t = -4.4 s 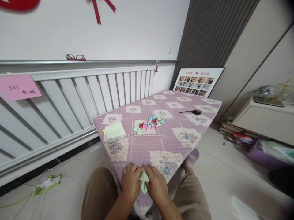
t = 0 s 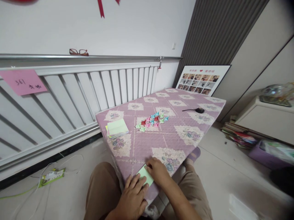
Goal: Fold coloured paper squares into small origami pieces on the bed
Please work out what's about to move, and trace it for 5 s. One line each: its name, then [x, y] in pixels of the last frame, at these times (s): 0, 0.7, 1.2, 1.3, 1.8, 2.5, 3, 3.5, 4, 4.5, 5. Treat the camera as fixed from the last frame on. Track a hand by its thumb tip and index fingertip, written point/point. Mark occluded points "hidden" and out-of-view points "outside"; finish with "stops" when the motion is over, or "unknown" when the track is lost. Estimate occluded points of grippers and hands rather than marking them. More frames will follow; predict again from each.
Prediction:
light green folded paper: [145, 176] [145, 178] [149, 180] [151, 182] [159, 185] [159, 186] [159, 188] [159, 193] [159, 185] [157, 188] [156, 192]
left hand: [144, 201]/[150, 185] [143, 195]/[147, 186] [148, 172]/[151, 174] [150, 172]/[152, 175] [155, 176]/[157, 176] [153, 176]/[156, 175] [155, 176]/[160, 173] [155, 178]/[160, 174] [156, 182]/[158, 191] [153, 182]/[156, 182] [149, 182]/[153, 187]
right hand: [148, 167]/[147, 167] [148, 169]/[149, 172] [153, 172]/[153, 176] [154, 173]/[153, 175] [160, 176]/[160, 182] [161, 180]/[164, 185] [162, 178]/[159, 181] [161, 178]/[159, 183] [159, 180]/[160, 184] [158, 181]/[161, 190] [158, 184]/[158, 191]

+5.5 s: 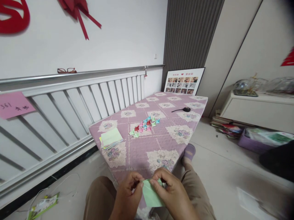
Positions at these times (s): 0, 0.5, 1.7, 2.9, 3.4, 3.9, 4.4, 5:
light green folded paper: [152, 193] [152, 192] [147, 169] [159, 156] stops
left hand: [142, 183]/[143, 180] [144, 185]/[144, 189] [145, 170]/[144, 173] [153, 156]/[153, 163] [156, 159]/[154, 165] [156, 158]/[153, 164] unknown
right hand: [152, 179]/[154, 185] [152, 181]/[152, 179] [149, 180]/[143, 175] [160, 153]/[162, 147] [157, 153]/[157, 156] [156, 156]/[156, 158] [156, 156]/[156, 158] [158, 152]/[158, 160]

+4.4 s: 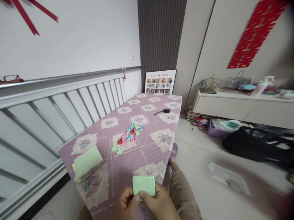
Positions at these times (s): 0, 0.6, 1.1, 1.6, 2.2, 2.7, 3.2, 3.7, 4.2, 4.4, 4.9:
light green folded paper: [144, 186] [143, 188] [139, 191] [140, 193] [135, 186] [130, 184] [130, 196] [130, 199] [130, 203] [129, 205] [131, 209]
right hand: [139, 191]/[139, 191] [141, 188]/[142, 196] [140, 184]/[138, 190] [142, 181]/[145, 191] [135, 192]/[136, 194] [131, 191]/[137, 199] [132, 199]/[136, 204] [133, 193]/[133, 186] [131, 194]/[133, 196] [131, 195]/[133, 197] [131, 199]/[136, 202]

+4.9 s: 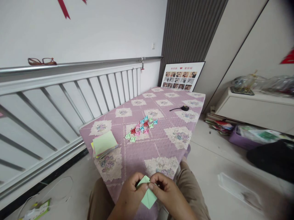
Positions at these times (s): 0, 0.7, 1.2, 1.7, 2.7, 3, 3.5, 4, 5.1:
light green folded paper: [148, 193] [147, 193] [143, 183] [145, 184] [143, 189] [143, 188] [141, 192] [140, 203] outside
left hand: [147, 185]/[145, 186] [145, 179]/[143, 186] [138, 172]/[137, 179] [139, 180]/[136, 186] [140, 186]/[142, 186] [141, 185]/[142, 186] [137, 181]/[135, 186] [136, 185]/[137, 185] [135, 206]/[130, 217]
right hand: [149, 184]/[153, 188] [149, 179]/[152, 186] [142, 183]/[140, 184] [148, 179]/[151, 187] [147, 180]/[151, 188] [148, 177]/[153, 187] [145, 180]/[150, 189] [145, 190]/[151, 199] outside

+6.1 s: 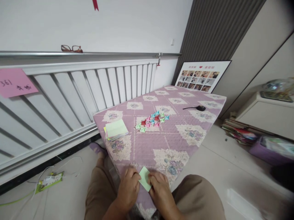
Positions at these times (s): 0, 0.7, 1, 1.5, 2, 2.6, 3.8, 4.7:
left hand: [135, 180]/[142, 181] [138, 182]/[139, 183] [139, 179]/[140, 171] [139, 180]/[142, 172] [139, 180]/[141, 176] [138, 178]/[141, 180] [140, 188]/[145, 182] [132, 187]/[137, 180]
right hand: [154, 186]/[148, 184] [148, 194]/[145, 184] [149, 184]/[148, 168] [148, 185]/[146, 169] [150, 181]/[149, 179] [152, 178]/[150, 179] [154, 183]/[147, 179] [157, 186]/[151, 182]

